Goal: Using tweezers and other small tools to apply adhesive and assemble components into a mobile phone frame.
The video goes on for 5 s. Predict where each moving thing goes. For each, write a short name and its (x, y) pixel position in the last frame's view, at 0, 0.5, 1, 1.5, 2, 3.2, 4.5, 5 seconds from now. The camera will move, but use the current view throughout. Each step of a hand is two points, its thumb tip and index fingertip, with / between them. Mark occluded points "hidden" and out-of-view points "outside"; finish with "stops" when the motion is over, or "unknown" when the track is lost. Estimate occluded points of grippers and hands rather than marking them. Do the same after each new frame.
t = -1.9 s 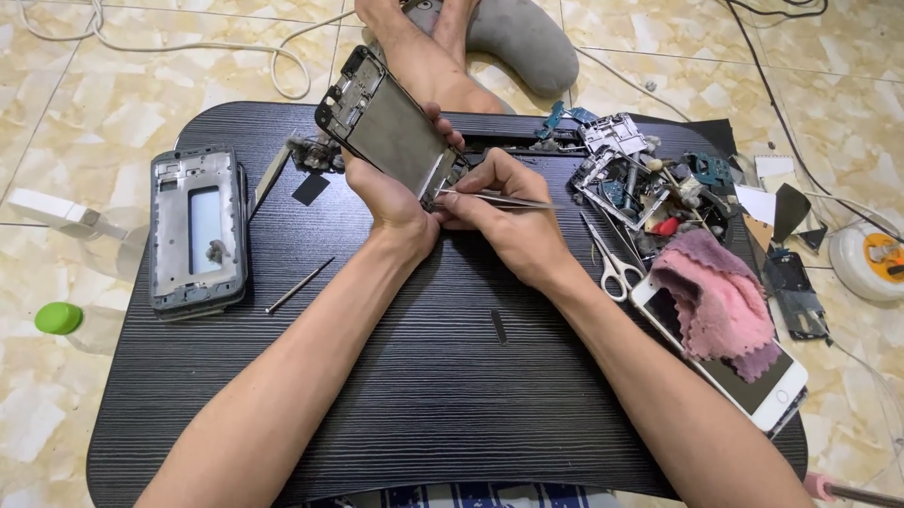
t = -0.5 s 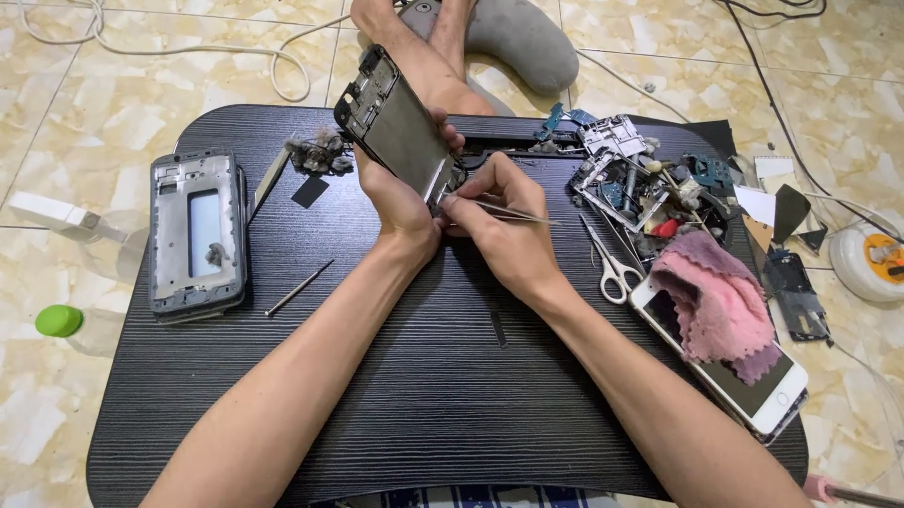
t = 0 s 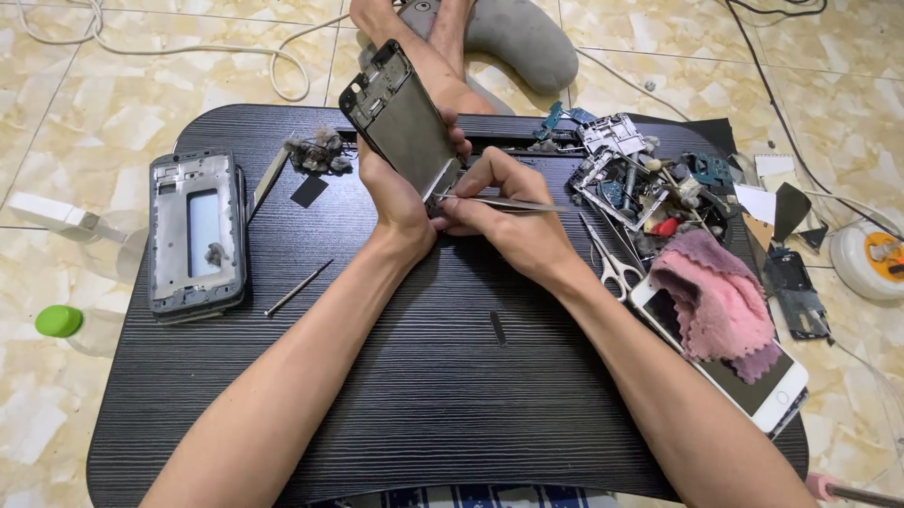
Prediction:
phone mid-frame: (404, 127) (411, 130) (408, 127) (420, 128) (425, 131) (424, 130) (420, 127) (414, 130)
left hand: (357, 116)/(444, 109) (382, 116)/(462, 114) (381, 119)/(458, 109) (381, 110)/(467, 112) (386, 108)/(478, 118) (382, 108)/(471, 120) (382, 107)/(471, 120) (373, 113)/(460, 116)
right hand: (447, 204)/(457, 193) (448, 204)/(458, 193) (449, 208)/(464, 204) (451, 214)/(462, 210) (454, 215)/(466, 209) (452, 215)/(463, 209) (450, 217)/(457, 211) (446, 219)/(450, 216)

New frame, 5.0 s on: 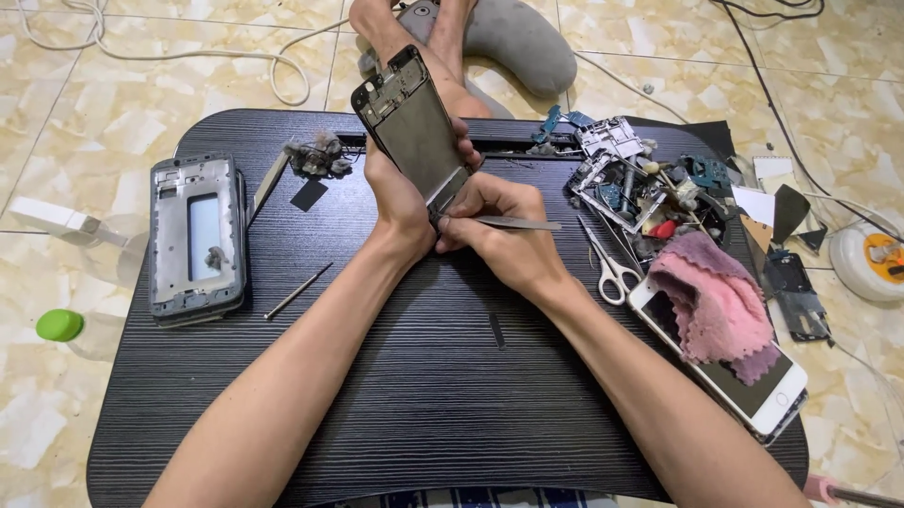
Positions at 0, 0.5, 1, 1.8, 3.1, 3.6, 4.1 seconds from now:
phone mid-frame: (414, 134) (412, 134) (411, 134) (407, 135) (445, 233) (445, 246) (439, 256)
metal tweezers: (503, 222) (499, 228) (510, 211) (505, 214) (546, 235) (529, 234) (522, 205)
left hand: (373, 118)/(459, 121) (379, 120)/(461, 120) (383, 124)/(465, 118) (391, 129)/(457, 115) (450, 182)/(433, 181) (456, 214)/(423, 164) (409, 178)/(420, 190)
right hand: (446, 223)/(450, 219) (446, 223)/(451, 222) (446, 221)/(457, 217) (441, 221)/(453, 217) (521, 218)/(505, 228) (482, 206)/(484, 198) (490, 191)/(481, 188)

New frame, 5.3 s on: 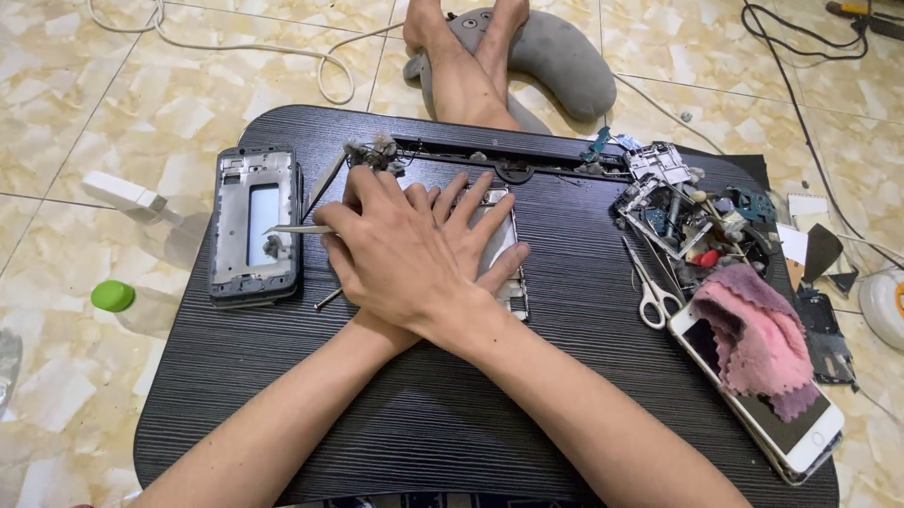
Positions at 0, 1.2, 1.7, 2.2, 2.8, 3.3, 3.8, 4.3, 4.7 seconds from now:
phone mid-frame: (497, 254) (489, 253) (492, 245) (492, 247) (514, 281) (512, 266) (516, 265) (516, 268) (514, 259)
metal tweezers: (308, 229) (548, 227) (536, 236) (538, 232) (544, 236) (536, 228) (531, 234) (541, 235) (541, 236)
small gray cotton wad: (271, 246) (509, 218) (500, 233) (502, 230) (509, 232) (506, 223) (499, 231) (506, 238) (505, 234)
left hand: (525, 255)/(513, 199) (470, 221)/(469, 173) (450, 189)/(446, 172) (473, 200)/(449, 181) (475, 225)/(459, 208) (471, 232)/(454, 212) (473, 251)/(446, 202) (488, 308)/(497, 193) (494, 307)/(485, 209)
right hand: (332, 234)/(334, 230) (561, 234)/(546, 226) (553, 238)/(538, 234) (555, 238)/(541, 232) (561, 240)/(547, 235) (555, 236)/(542, 230) (548, 238)/(529, 233) (558, 244)/(548, 231) (554, 243)/(546, 232)

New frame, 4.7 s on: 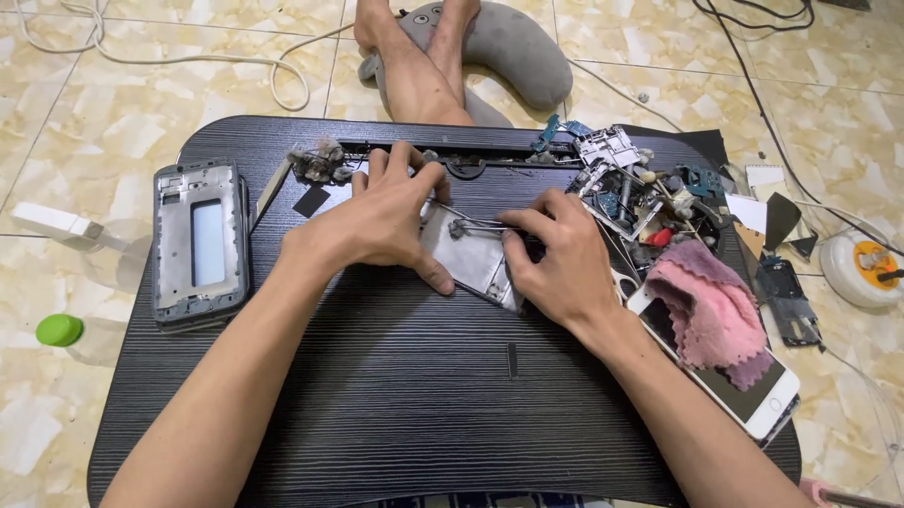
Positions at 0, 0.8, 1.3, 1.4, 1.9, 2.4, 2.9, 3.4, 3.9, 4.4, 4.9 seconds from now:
phone mid-frame: (466, 253) (457, 195) (421, 170) (422, 167) (423, 165) (421, 166) (413, 171) (408, 170) (407, 171) (416, 162) (413, 162)
metal tweezers: (496, 227) (495, 203) (490, 210) (495, 203) (494, 206) (491, 207) (476, 237) (472, 215) (486, 204) (488, 215) (490, 206)
small gray cotton wad: (456, 229) (463, 184) (460, 195) (468, 187) (462, 198) (456, 209) (450, 220) (444, 199) (464, 189) hidden hidden
left hand: (453, 303)/(438, 204) (475, 194)/(414, 133) (389, 128)/(412, 117) (390, 127)/(415, 121) (468, 185)/(462, 137) (454, 192)/(439, 118) (326, 129)/(430, 120) (322, 133)/(430, 126) (321, 136)/(429, 124) (447, 202)/(445, 121) (442, 197)/(443, 121)
right hand: (510, 234)/(500, 223) (509, 217)/(496, 205) (512, 219)/(494, 204) (520, 214)/(500, 200) (520, 215)/(499, 198) (511, 222)/(491, 201) (488, 247)/(467, 227) (491, 235)/(469, 215) (502, 226)/(484, 204) (502, 227)/(482, 205) (509, 224)/(481, 206)

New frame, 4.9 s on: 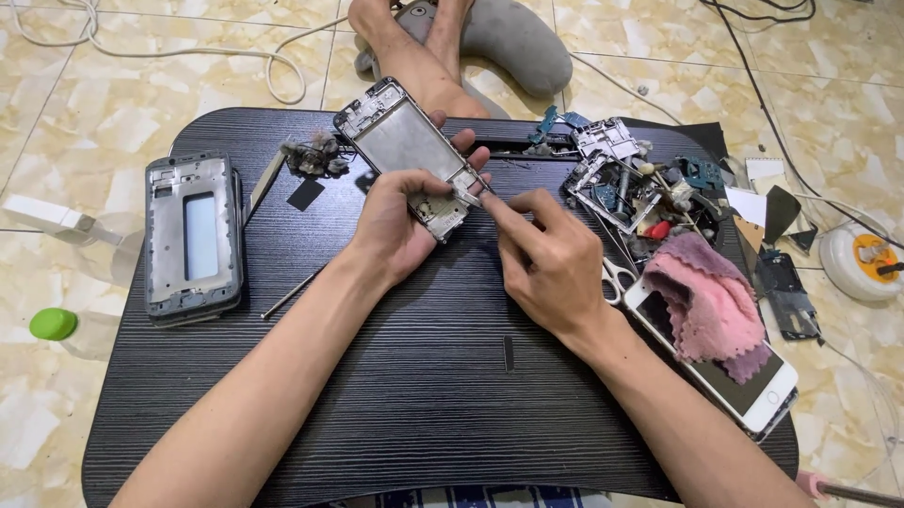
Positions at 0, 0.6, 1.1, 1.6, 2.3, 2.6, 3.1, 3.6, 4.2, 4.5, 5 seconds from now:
metal tweezers: (487, 199) (472, 207) (465, 210) (467, 209) (464, 216) (448, 223) (446, 224) (449, 231) (446, 228) (467, 219) (439, 239)
small gray cotton wad: hidden hidden (442, 197) (445, 196) (439, 203) (428, 212) (426, 214) (425, 221) (425, 215) (450, 208) (425, 232)
left hand: (439, 190)/(440, 113) (440, 185)/(439, 118) (411, 139)/(435, 116) (325, 128)/(434, 121) (323, 125)/(438, 116) (328, 127)/(443, 113) (332, 131)/(444, 119) (323, 126)/(436, 114) (323, 124)/(438, 110) (311, 122)/(424, 100) (313, 123)/(424, 102)
right hand: (507, 218)/(479, 199) (498, 224)/(472, 203) (494, 232)/(466, 211) (496, 228)/(471, 209) (495, 234)/(466, 215) (483, 241)/(449, 225) (475, 247)/(444, 227) (481, 244)/(449, 234) (483, 252)/(448, 225) (497, 236)/(466, 217) (474, 258)/(441, 235)

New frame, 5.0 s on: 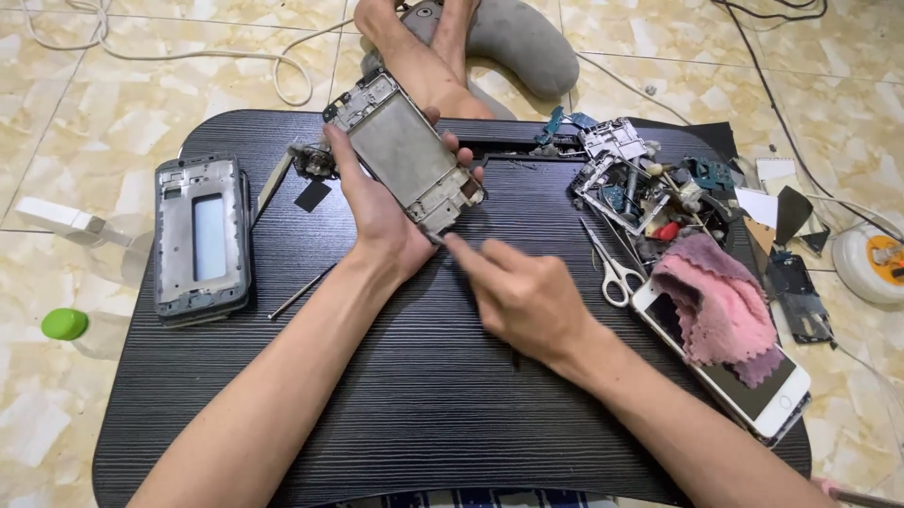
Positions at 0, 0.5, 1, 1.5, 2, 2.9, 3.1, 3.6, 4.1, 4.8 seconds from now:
phone mid-frame: (403, 152) (403, 155) (406, 158) (405, 158) (404, 154) (402, 154) (404, 157) (423, 165) (416, 161) (411, 159)
metal tweezers: (444, 241) (453, 240) (473, 228) (473, 225) (472, 223) (494, 204) (497, 203) (494, 194) (485, 199) (454, 211)
small gray cotton wad: (429, 234) (438, 230) (466, 214) (458, 213) (455, 210) (480, 189) (479, 186) hidden hidden (441, 201)
left hand: (318, 127)/(428, 105) (322, 125)/(425, 105) (326, 131)/(431, 108) (322, 132)/(426, 108) (321, 129)/(424, 105) (327, 127)/(426, 105) (327, 128)/(426, 107) (345, 133)/(452, 122) (338, 132)/(448, 121) (331, 135)/(439, 122)
right hand: (478, 260)/(445, 237) (489, 261)/(454, 236) (489, 252)/(458, 229) (497, 252)/(468, 224) (498, 250)/(469, 224) (515, 229)/(493, 207) (518, 225)/(497, 204) (516, 217)/(491, 197) (504, 226)/(479, 204) (483, 230)/(452, 203)

